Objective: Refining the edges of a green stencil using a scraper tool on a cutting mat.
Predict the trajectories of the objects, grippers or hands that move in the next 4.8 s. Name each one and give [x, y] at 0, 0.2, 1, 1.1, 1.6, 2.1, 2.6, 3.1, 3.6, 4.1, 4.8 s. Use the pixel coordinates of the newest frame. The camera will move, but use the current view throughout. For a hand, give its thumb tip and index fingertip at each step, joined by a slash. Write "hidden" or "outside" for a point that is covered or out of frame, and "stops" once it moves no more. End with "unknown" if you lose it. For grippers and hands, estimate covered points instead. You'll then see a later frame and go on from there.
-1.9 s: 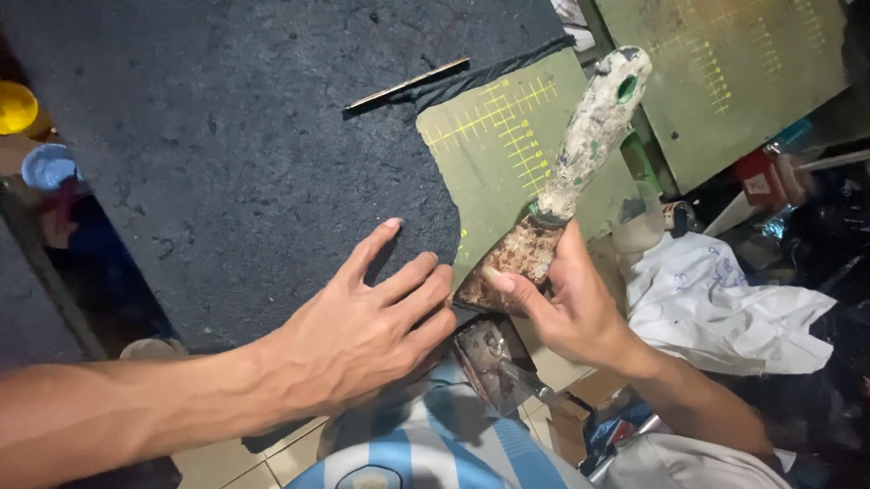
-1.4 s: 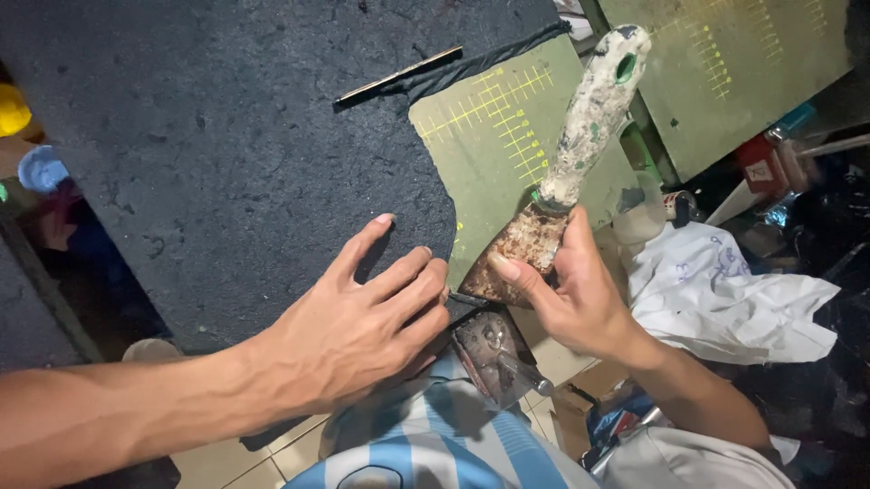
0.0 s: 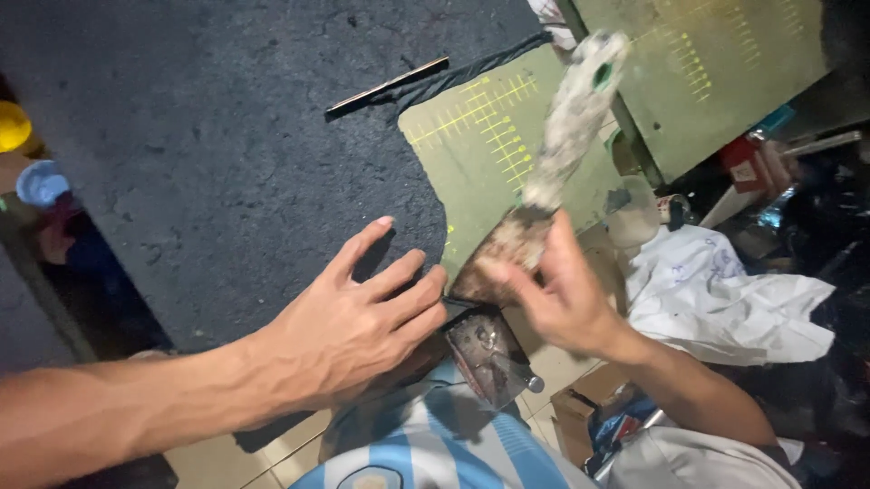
paint-crusted scraper with rusty blade: [541, 197] [546, 192] [535, 201] [560, 184] [645, 191] [693, 223] [657, 152] [582, 270] [564, 307] [555, 244] [553, 245]
left hand: [422, 313]/[424, 304] [419, 315]/[423, 306] [435, 367]/[433, 300] [433, 376]/[436, 296] [436, 349]/[452, 295] [449, 354]/[462, 285] [448, 360]/[455, 286] [448, 301]/[438, 283] [439, 295]/[440, 294] [402, 280]/[454, 223] [395, 279]/[438, 275]
right hand: [487, 265]/[508, 237] [493, 261]/[529, 244] [492, 267]/[506, 229] [504, 261]/[523, 211] [559, 318]/[601, 235] [667, 368]/[669, 249] [588, 179]/[589, 184] [490, 300]/[503, 285] [531, 368]/[524, 282] [604, 252]/[496, 258] [528, 291]/[481, 246]

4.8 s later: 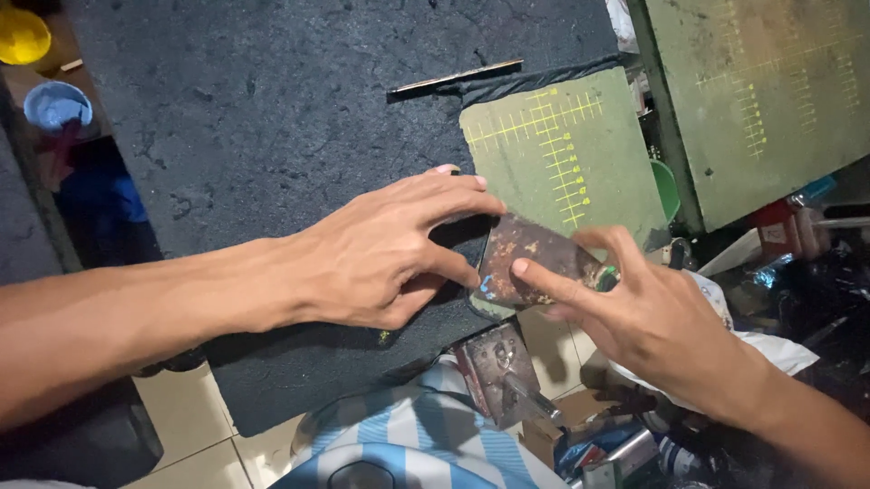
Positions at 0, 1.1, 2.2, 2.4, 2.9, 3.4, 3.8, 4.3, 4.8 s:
paint-crusted scraper with rusty blade: [598, 276] [592, 274] [587, 261] [589, 260] [595, 262] [578, 252] [586, 258] [591, 262] [577, 248]
left hand: [430, 281]/[476, 286] [440, 259]/[504, 195] [435, 256]/[482, 215] [433, 250]/[487, 210] [437, 249]/[487, 195] [432, 255]/[483, 191] [440, 248]/[488, 188] [434, 243]/[483, 186] [441, 262]/[493, 189]
right hand: [559, 317]/[522, 263] [605, 285]/[514, 272] [586, 281]/[512, 257] [592, 280]/[521, 263] [560, 286]/[525, 248] [558, 276]/[512, 248] [594, 250]/[518, 245] [555, 294]/[524, 252] [546, 279]/[513, 247]

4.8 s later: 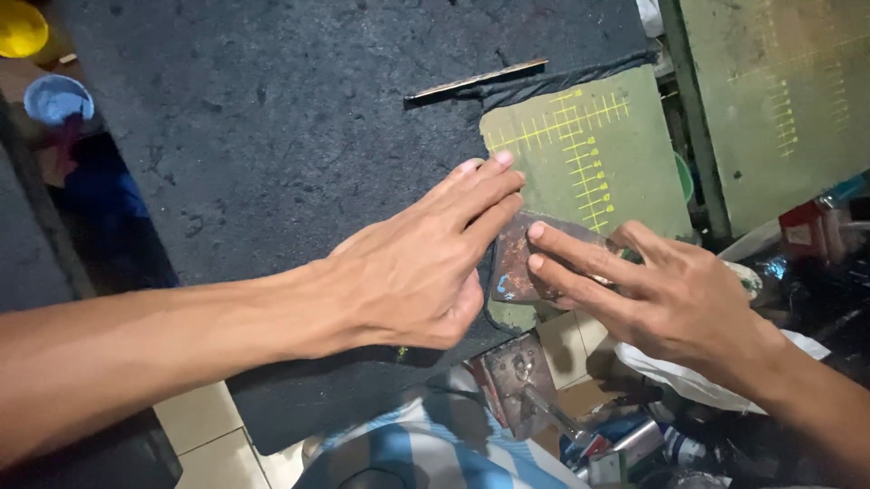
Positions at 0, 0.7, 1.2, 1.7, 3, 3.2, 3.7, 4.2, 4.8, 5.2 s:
paint-crusted scraper with rusty blade: [605, 261] [627, 270] [615, 260] [626, 258] [675, 228] [719, 207] [700, 255] [642, 230] [667, 254] [659, 237]
left hand: [463, 277]/[518, 200] [459, 250]/[516, 209] [464, 254]/[505, 213] [459, 249]/[500, 189] [533, 223]/[515, 249] [534, 198]/[504, 235] [539, 306]/[540, 280] [485, 321]/[521, 262] [475, 251]/[493, 229] [562, 237]/[561, 226]
right hand: [570, 290]/[538, 260] [579, 310]/[559, 262] [589, 283]/[538, 263] [579, 287]/[555, 267] [595, 233]/[570, 230] [685, 370]/[698, 348] [600, 268]/[605, 313] [571, 284]/[593, 248] [603, 241]/[651, 256] [590, 216]/[656, 311]

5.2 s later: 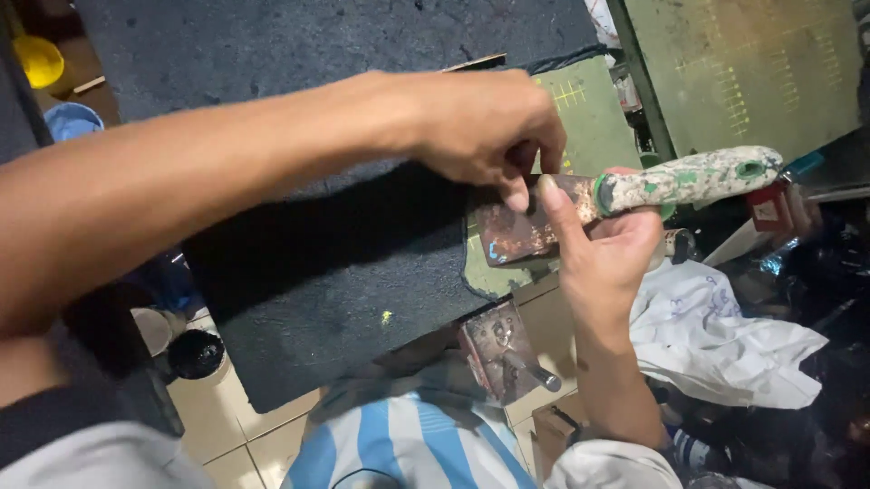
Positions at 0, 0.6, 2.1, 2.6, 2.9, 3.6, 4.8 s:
paint-crusted scraper with rusty blade: [605, 196] [600, 200] [603, 163] [596, 169] [588, 163] [593, 169] [605, 176]
left hand: [522, 203]/[521, 193] [520, 195]/[514, 181] [531, 208]/[509, 185] [522, 219]/[499, 186] [514, 217]/[491, 184] [515, 227]/[502, 196] [503, 235]/[519, 213]
right hand: [547, 184]/[608, 262] [543, 204]/[593, 246] [533, 221]/[578, 176] [534, 217]/[577, 187] [530, 216]/[594, 184] [541, 216]/[557, 179] [545, 224]/[562, 209]

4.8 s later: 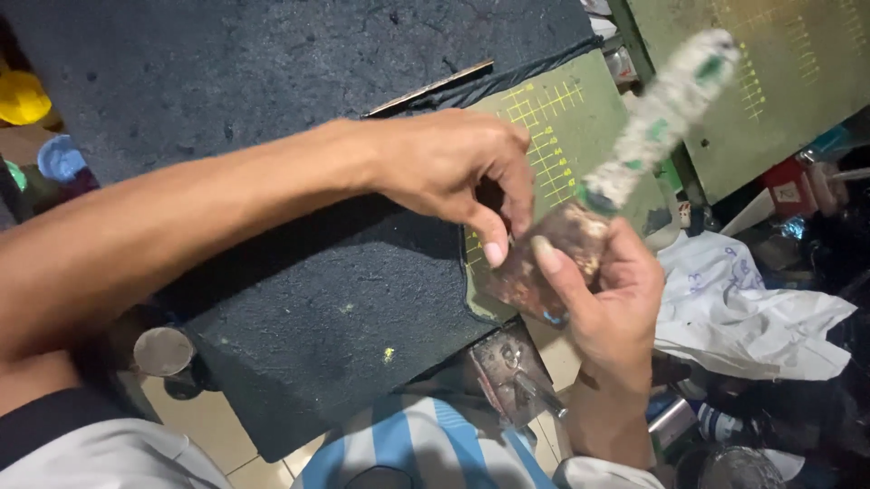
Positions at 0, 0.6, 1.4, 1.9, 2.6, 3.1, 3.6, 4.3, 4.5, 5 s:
paint-crusted scraper with rusty blade: [602, 194] [592, 200] [619, 216] [584, 210] [598, 219] [585, 213] [622, 225] [576, 217] [593, 228] [594, 234]
left hand: [495, 269]/[512, 239] [428, 281]/[472, 253] [432, 274]/[456, 260] [432, 280]/[451, 259] [433, 298]/[466, 271] [436, 298]/[453, 273] [437, 302]/[463, 271] [435, 300]/[456, 279] [435, 299]/[443, 283] [421, 321]/[432, 300]
right hand: [541, 249]/[559, 230] [530, 244]/[556, 254] [552, 252]/[562, 235] [521, 251]/[562, 292] [534, 259]/[552, 260] [522, 250]/[541, 264] [551, 255]/[563, 253] [514, 261]/[563, 305] [526, 269]/[537, 255] [530, 275]/[551, 263]

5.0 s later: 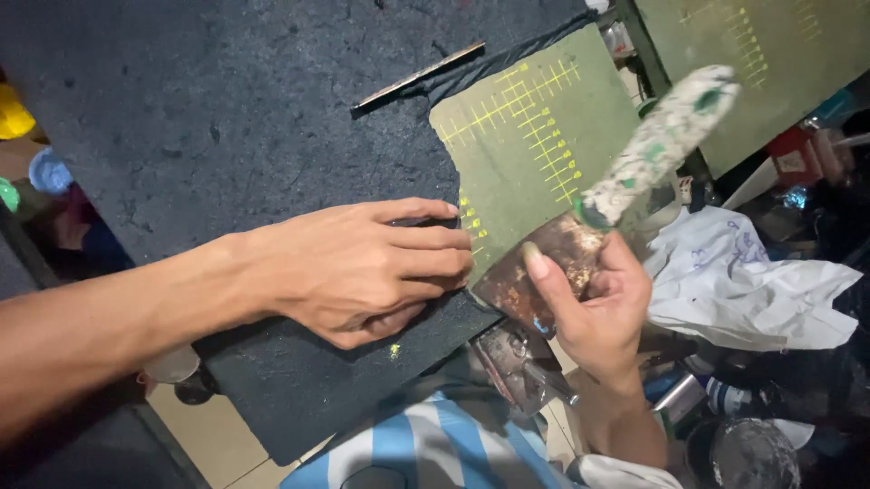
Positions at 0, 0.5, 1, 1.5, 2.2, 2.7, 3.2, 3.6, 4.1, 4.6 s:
paint-crusted scraper with rusty blade: [595, 212] [577, 206] [598, 208] [580, 209] [595, 209] [581, 209] [581, 201] [590, 200] [590, 202] [580, 207]
left hand: [421, 311]/[432, 289] [447, 304]/[429, 296] [461, 307]/[428, 299] [459, 314]/[433, 292] stops
right hand: [531, 258]/[553, 244] [515, 254]/[527, 249] [533, 249]/[549, 238] [513, 253]/[554, 281] [531, 258]/[545, 251] [521, 267]/[545, 273] [521, 256]/[569, 274] [530, 253]/[539, 242] [530, 256]/[539, 253] [529, 271]/[576, 282]

